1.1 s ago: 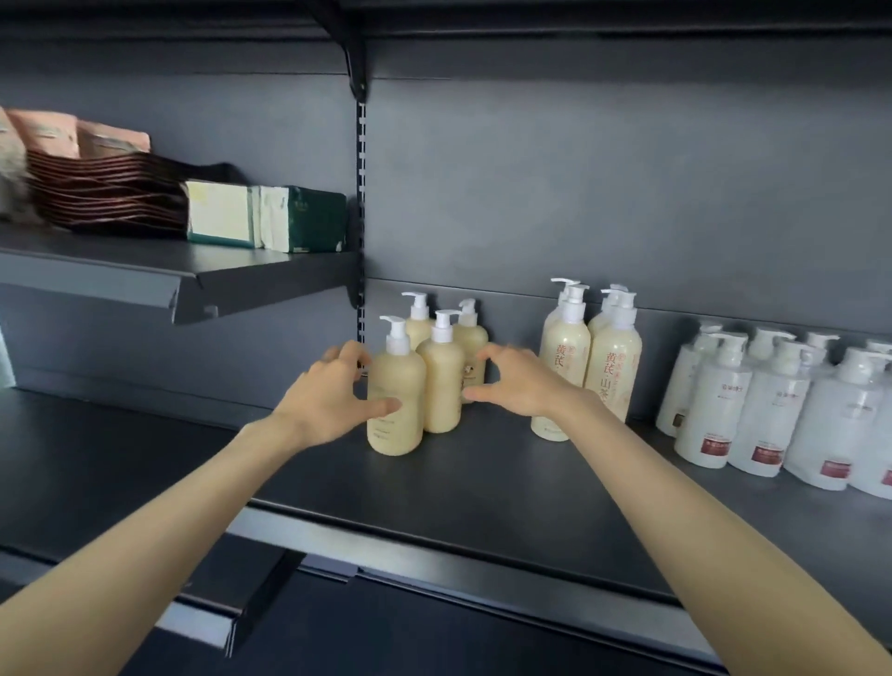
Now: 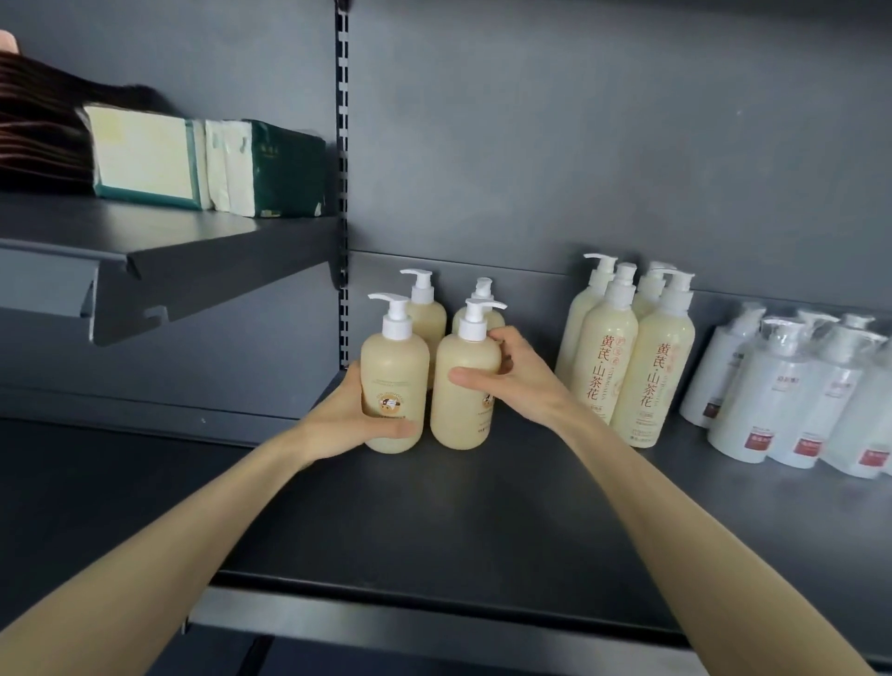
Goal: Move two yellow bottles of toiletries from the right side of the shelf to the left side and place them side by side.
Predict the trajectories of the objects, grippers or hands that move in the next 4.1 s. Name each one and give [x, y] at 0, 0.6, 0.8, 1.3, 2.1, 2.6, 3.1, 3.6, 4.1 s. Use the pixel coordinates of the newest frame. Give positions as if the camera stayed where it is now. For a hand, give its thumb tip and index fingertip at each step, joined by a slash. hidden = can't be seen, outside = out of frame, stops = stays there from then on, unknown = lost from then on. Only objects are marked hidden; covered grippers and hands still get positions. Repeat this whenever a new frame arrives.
short yellow pump bottle: [394, 385] [413, 374] [416, 370] [413, 365] stops
short yellow pump bottle: [466, 383] [483, 378] [484, 378] [476, 371] stops
left hand: [417, 430]/[396, 356] [438, 414]/[404, 369] [434, 412]/[402, 367] [422, 407]/[401, 367] [421, 404]/[400, 365] [418, 405]/[402, 362] [419, 404]/[401, 361] [419, 406]/[400, 364] [414, 421]/[399, 387]
right hand: [448, 374]/[473, 340] [462, 380]/[501, 346] [473, 407]/[491, 358] [463, 401]/[488, 351] [464, 401]/[488, 350] [468, 400]/[489, 350] [469, 400]/[489, 349] [470, 401]/[490, 348] [476, 409]/[493, 377]

